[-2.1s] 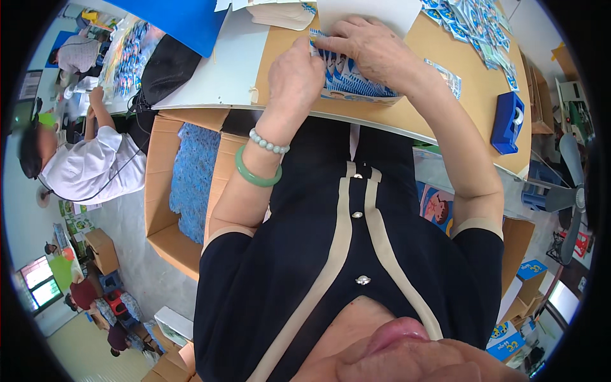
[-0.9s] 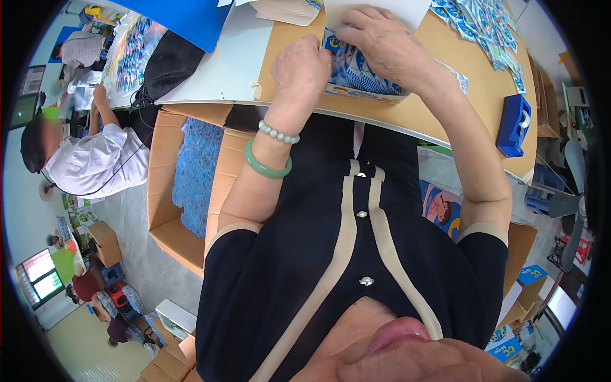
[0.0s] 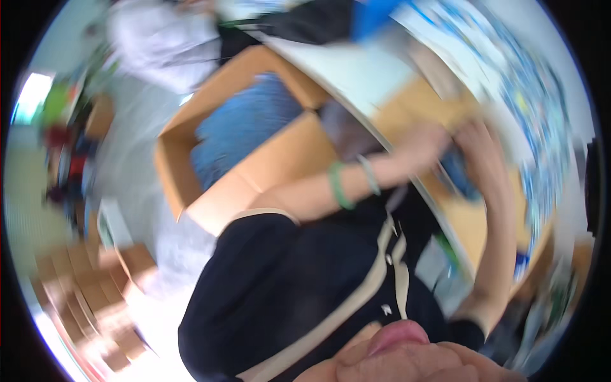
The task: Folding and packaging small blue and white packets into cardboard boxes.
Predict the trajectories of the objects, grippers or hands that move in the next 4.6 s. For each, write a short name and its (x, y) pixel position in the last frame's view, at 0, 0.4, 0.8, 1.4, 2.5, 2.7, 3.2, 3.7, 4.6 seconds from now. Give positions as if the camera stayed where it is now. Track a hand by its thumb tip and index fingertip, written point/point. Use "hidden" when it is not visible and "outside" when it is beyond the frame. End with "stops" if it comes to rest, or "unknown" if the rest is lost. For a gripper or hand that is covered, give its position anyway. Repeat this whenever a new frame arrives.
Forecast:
left hand: (443, 140)/(436, 147) (449, 136)/(447, 144) (452, 136)/(447, 143) (450, 150)/(452, 145) (463, 186)/(477, 172) (463, 188)/(473, 173) (468, 194)/(464, 186) (470, 184)/(477, 176) (471, 178)/(479, 174)
right hand: (466, 148)/(458, 141) (464, 146)/(452, 142) (462, 146)/(451, 141) (468, 146)/(459, 142) (489, 189)/(494, 182) (481, 179)/(499, 177) (483, 183)/(492, 178) (479, 181)/(492, 177) (485, 189)/(487, 171)

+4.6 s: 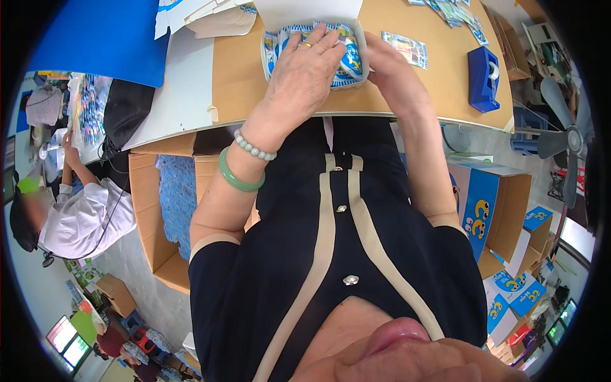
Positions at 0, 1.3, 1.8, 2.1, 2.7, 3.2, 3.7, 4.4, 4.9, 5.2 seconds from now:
small white and blue cardboard box of packets: (313, 53) (319, 54) (321, 53) (324, 55) (338, 63) (333, 58) (326, 51) (321, 47) (316, 48) (317, 51)
left hand: (337, 60)/(341, 46) (263, 42)/(247, 26) (296, 38)/(278, 23) (297, 44)/(302, 23) (313, 82)/(326, 48) (318, 77)/(327, 48) (324, 83)/(325, 60) (328, 63)/(325, 48) (334, 73)/(327, 54) (332, 73)/(323, 59)
right hand: (362, 50)/(353, 32) (340, 41)/(345, 28) (339, 38)/(343, 21) (347, 42)/(340, 26) (366, 40)/(353, 28) (367, 59)/(352, 29) (357, 68)/(346, 38) (360, 62)/(342, 48) (352, 64)/(333, 47) (352, 65)/(333, 50)

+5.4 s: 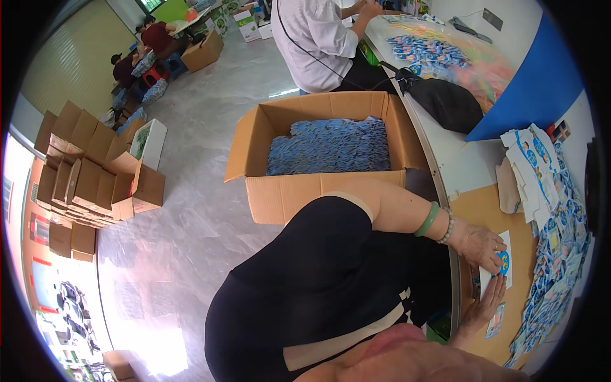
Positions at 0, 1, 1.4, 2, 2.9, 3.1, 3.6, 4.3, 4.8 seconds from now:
left hand: (478, 272)/(490, 269) (486, 270)/(490, 266) (476, 266)/(497, 254) (478, 259)/(494, 265) (477, 252)/(493, 255) (481, 269)/(493, 270) (477, 260)/(488, 261) (479, 288)/(500, 270) (478, 273)/(504, 263)
right hand: (486, 288)/(497, 275) (489, 284)/(498, 271) (470, 286)/(485, 275) (478, 286)/(495, 273) (480, 283)/(495, 269) (476, 298)/(492, 285) (480, 288)/(495, 276) (483, 300)/(494, 287) (469, 310)/(483, 305)

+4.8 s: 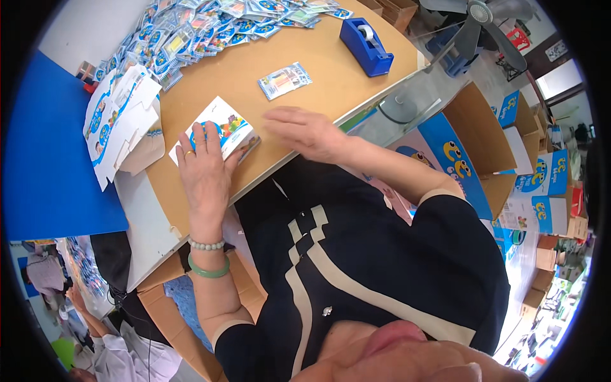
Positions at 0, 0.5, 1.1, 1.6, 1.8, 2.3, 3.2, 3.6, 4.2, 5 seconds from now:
blue tape dispenser: (367, 47) (363, 41) (349, 34) (348, 35) (344, 35) (344, 39) (349, 45) (359, 47) (342, 38) (343, 39)
left hand: (236, 154)/(209, 127) (238, 150)/(214, 127) (239, 150)/(214, 126) (239, 150)/(214, 127) (238, 151)/(213, 128) (239, 149)/(214, 126) (239, 147)/(214, 124) (239, 147)/(217, 124) (248, 143)/(223, 127) (244, 135)/(212, 123)
right hand: (282, 139)/(268, 126) (366, 62)/(389, 59) (368, 32)/(372, 32) (369, 31)/(369, 31) (367, 28)/(368, 31) (374, 44)/(372, 37) (383, 38)/(379, 38) (388, 45)/(378, 43) (387, 43)/(380, 43) (356, 55)/(353, 56)

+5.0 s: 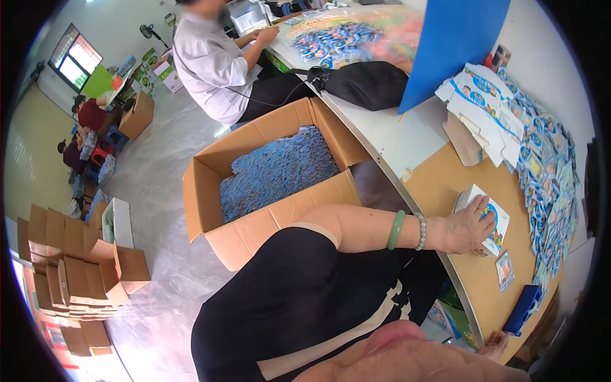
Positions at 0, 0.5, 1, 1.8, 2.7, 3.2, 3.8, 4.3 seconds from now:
small white and blue cardboard box of packets: (481, 221) (488, 218) (483, 217) (484, 221) (488, 225) (480, 220) (478, 244) outside
strip of clear tape: hidden hidden (501, 261) (475, 238) hidden hidden hidden hidden
left hand: (475, 244)/(488, 216) (486, 242)/(493, 222) (476, 241)/(480, 236) (470, 237)/(477, 230) (475, 245)/(481, 240) (469, 230)/(478, 221) (467, 240)/(484, 207) (466, 305)/(478, 309)
right hand: (505, 325)/(505, 322) (519, 275)/(518, 272) (498, 269)/(500, 264) (479, 241)/(476, 241) (475, 243)/(472, 246) (484, 210)/(501, 201) (467, 263)/(489, 232) unknown

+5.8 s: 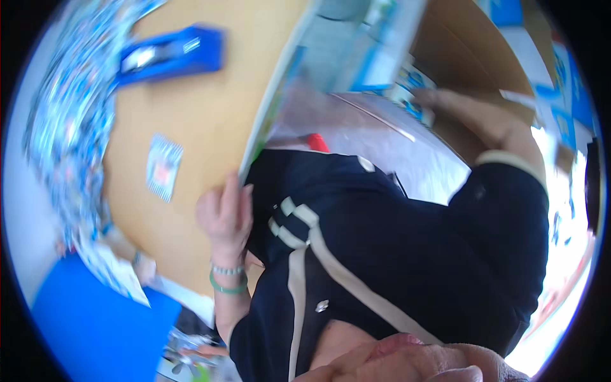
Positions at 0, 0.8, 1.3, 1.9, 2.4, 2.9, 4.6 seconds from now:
left hand: (242, 191)/(232, 176) outside outside outside outside (161, 368)/(151, 378) (151, 312)/(143, 298)
right hand: (404, 99)/(405, 96) (420, 11)/outside (230, 363)/(215, 363) outside unknown

